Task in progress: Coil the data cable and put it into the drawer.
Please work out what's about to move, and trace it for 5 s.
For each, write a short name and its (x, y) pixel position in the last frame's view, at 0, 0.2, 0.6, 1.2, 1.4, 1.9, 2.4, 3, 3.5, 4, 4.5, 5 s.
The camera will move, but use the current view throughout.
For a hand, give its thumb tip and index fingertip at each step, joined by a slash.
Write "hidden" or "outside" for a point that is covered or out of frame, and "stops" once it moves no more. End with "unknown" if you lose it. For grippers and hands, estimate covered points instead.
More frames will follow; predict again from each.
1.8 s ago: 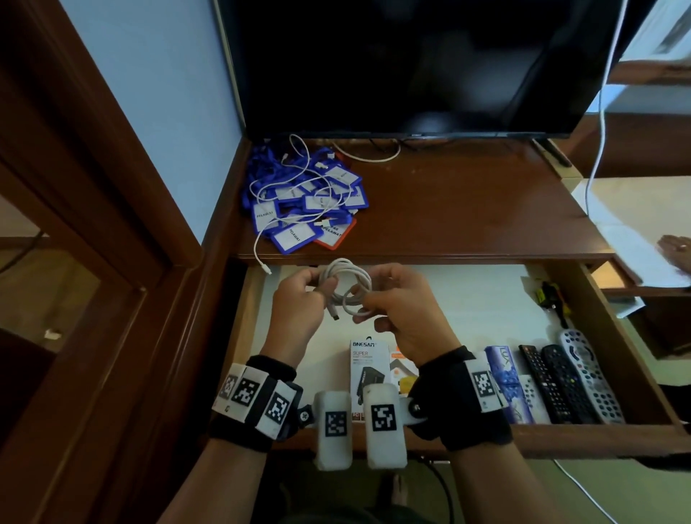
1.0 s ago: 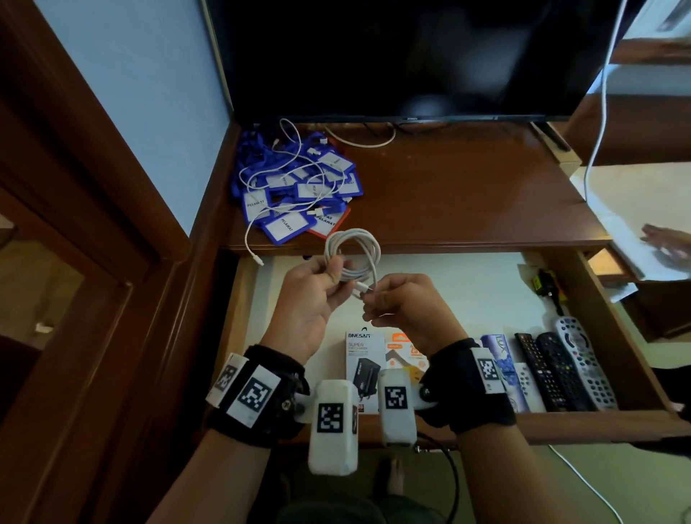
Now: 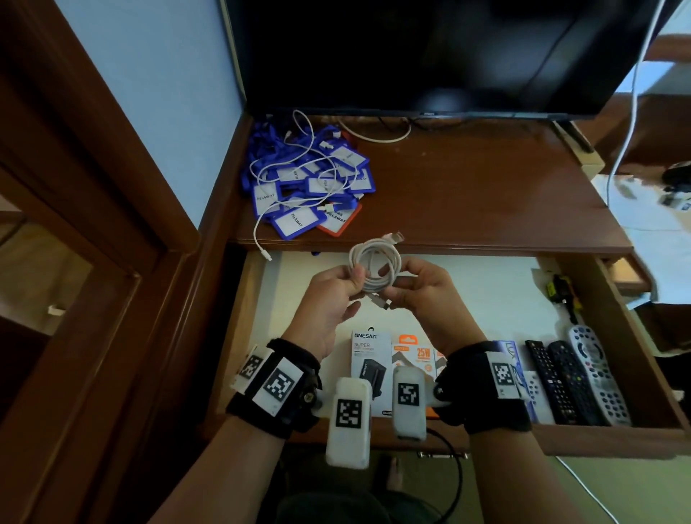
white data cable: (375, 265) (374, 261) (372, 261) (382, 262) (379, 269) (379, 288) (376, 296) (384, 308) (386, 317) (385, 337) (384, 315) (383, 308)
left hand: (363, 264)/(376, 270) (363, 262)/(375, 263) (361, 264)/(368, 260) (375, 273)/(379, 264) (372, 281)/(385, 267) (377, 277)/(380, 272) (373, 283)/(368, 275) (378, 299)/(377, 286) (381, 318)/(382, 313) (376, 322)/(383, 326) (373, 299)/(378, 287) (369, 303)/(372, 288)
right hand: (384, 293)/(380, 274) (384, 288)/(382, 267) (376, 277)/(377, 270) (391, 263)/(385, 269) (384, 275)/(386, 257) (385, 279)/(380, 264) (381, 285)/(384, 281) (392, 300)/(397, 305) (390, 306)/(397, 322) (393, 314)/(399, 317) (395, 293)/(386, 306) (395, 285)/(384, 312)

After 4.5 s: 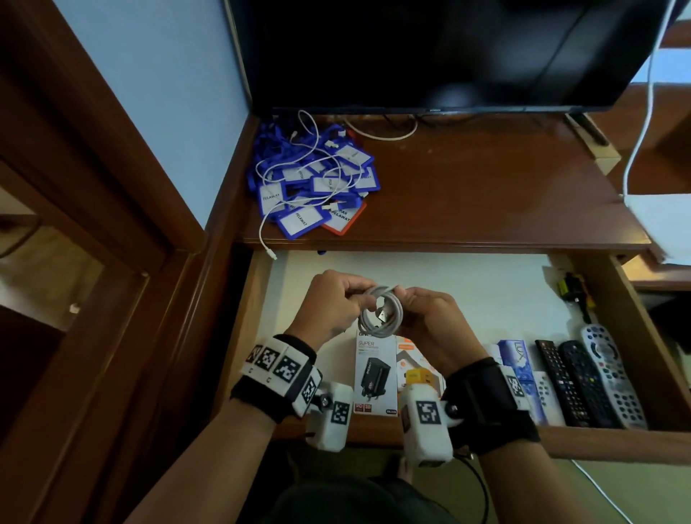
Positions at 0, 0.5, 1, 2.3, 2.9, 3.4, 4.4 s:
white data cable: (380, 312) (380, 305) (308, 345) hidden (270, 377) hidden hidden
white data cable: (312, 150) (312, 150) (312, 150) (308, 147) (325, 128) outside (465, 90)
left hand: (373, 298)/(379, 285) (370, 301)/(373, 286) (309, 338)/(304, 339) (265, 353)/(265, 352) (281, 199)/(279, 177) (353, 94)/(357, 108) (330, 15)/(344, 13)
right hand: (395, 291)/(386, 304) (396, 283)/(385, 310) (389, 272)/(386, 284) (333, 183)/(345, 185) (346, 120)/(347, 118) outside (573, 174)/(569, 183)

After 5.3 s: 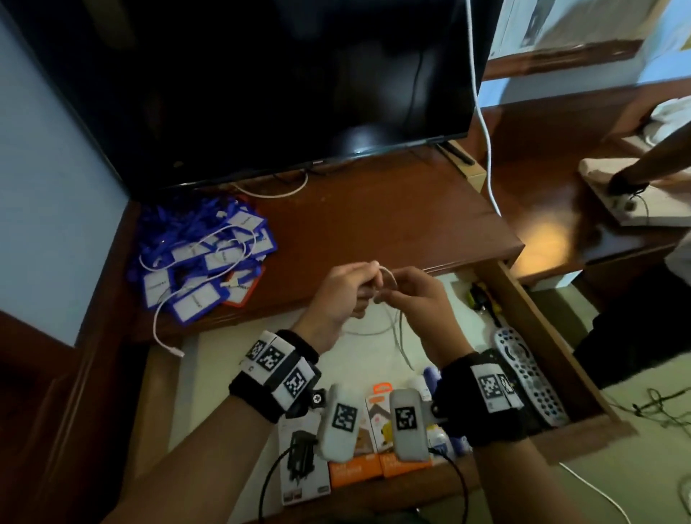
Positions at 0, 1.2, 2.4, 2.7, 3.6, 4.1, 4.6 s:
white data cable: (393, 297) (321, 364) (241, 425) (189, 377) (160, 385) (190, 365) (229, 351)
left hand: (373, 262)/(379, 286) (291, 330)/(312, 342) (215, 383)/(194, 429) (115, 375)/(91, 422) (135, 353)/(163, 375) (167, 335)/(178, 367) (202, 320)/(206, 351)
right hand: (382, 299)/(380, 283) (337, 346)/(339, 361) (222, 381)/(247, 395) (304, 376)/(314, 375) (194, 376)/(187, 401) (186, 338)/(206, 333) (241, 320)/(234, 336)

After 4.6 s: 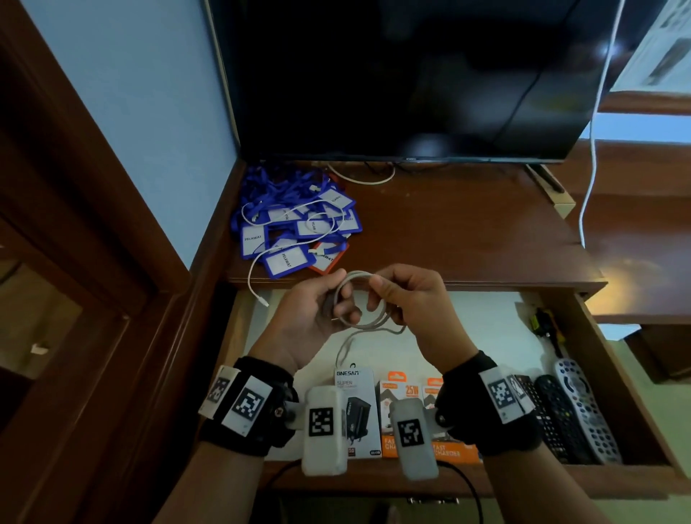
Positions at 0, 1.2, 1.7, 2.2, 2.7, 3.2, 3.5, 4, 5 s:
white data cable: (362, 301) (344, 284) (305, 271) (303, 319) (351, 344) (363, 365) (312, 337) (299, 325) (358, 320)
left hand: (342, 270)/(347, 296) (321, 274)/(329, 299) (239, 256)/(246, 273) (251, 267)/(270, 276) (338, 314)/(359, 331) (343, 326)/(352, 366) (272, 316)/(268, 343) (255, 297)/(276, 310) (333, 290)/(336, 320)
right hand: (376, 278)/(369, 290) (375, 254)/(371, 274) (378, 313)/(397, 317) (364, 351)/(375, 362) (371, 328)/(377, 346) (389, 346)/(400, 355) (396, 365)/(405, 369) (347, 390)/(355, 406) (401, 353)/(394, 353)

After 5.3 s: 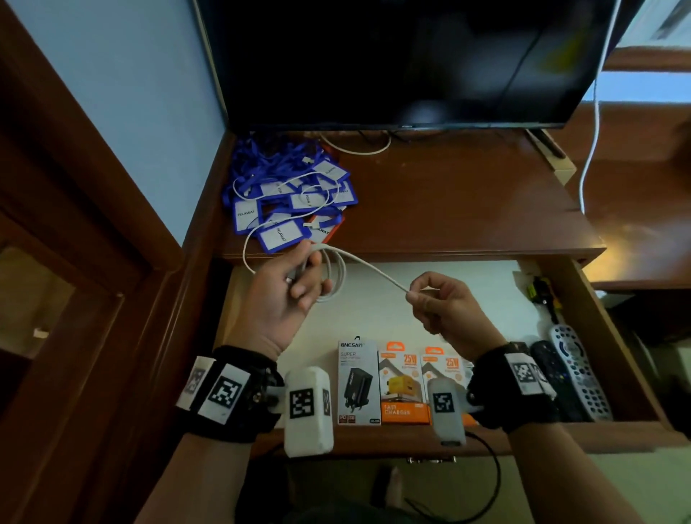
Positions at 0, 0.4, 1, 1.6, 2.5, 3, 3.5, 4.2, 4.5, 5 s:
white data cable: (336, 268) (322, 269) (348, 296) (332, 286) (364, 304) (354, 301) (353, 309) (348, 307) (365, 328) (366, 330)
left hand: (305, 242)/(316, 263) (294, 239)/(311, 245) (347, 282)/(362, 297) (313, 267)/(331, 276) (350, 283)/(370, 305) (334, 266)/(343, 297) (335, 265)/(353, 300) (341, 301)/(343, 285) (363, 327)/(365, 305) (356, 325)/(362, 303)
right hand: (404, 295)/(414, 298) (369, 326)/(380, 331) (370, 300)/(377, 315) (378, 311)/(381, 321) (382, 267)/(386, 279) (380, 279)/(369, 292) (358, 275)/(354, 316) (372, 293)/(375, 301) (392, 305)/(392, 305) (379, 306)/(370, 311)

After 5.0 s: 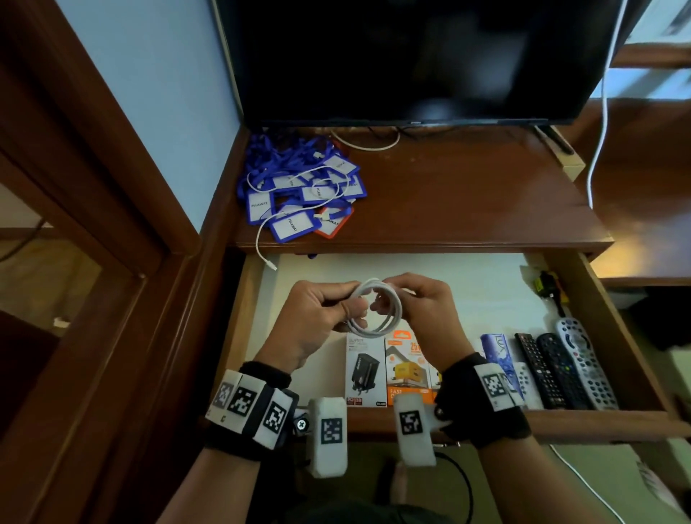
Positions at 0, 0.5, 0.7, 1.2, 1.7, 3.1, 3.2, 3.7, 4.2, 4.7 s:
white data cable: (374, 308) (361, 284) (363, 283) (344, 279) (324, 278) (354, 272) (352, 274) (347, 296) (348, 312) (269, 313)
left hand: (364, 301)/(370, 281) (353, 280)/(353, 255) (356, 278)/(357, 254) (335, 276)/(337, 258) (315, 270)/(315, 261) (340, 268)/(349, 265) (339, 268)/(347, 272) (342, 270)/(345, 293) (333, 314)/(329, 305) (270, 310)/(261, 306)
right hand: (386, 286)/(378, 291) (370, 288)/(366, 283) (375, 286)/(369, 287) (349, 300)/(353, 286) (360, 278)/(364, 289) (366, 278)/(364, 282) (366, 274)/(365, 283) (358, 288)/(358, 300) (358, 303)/(360, 313) (326, 245)/(330, 249)

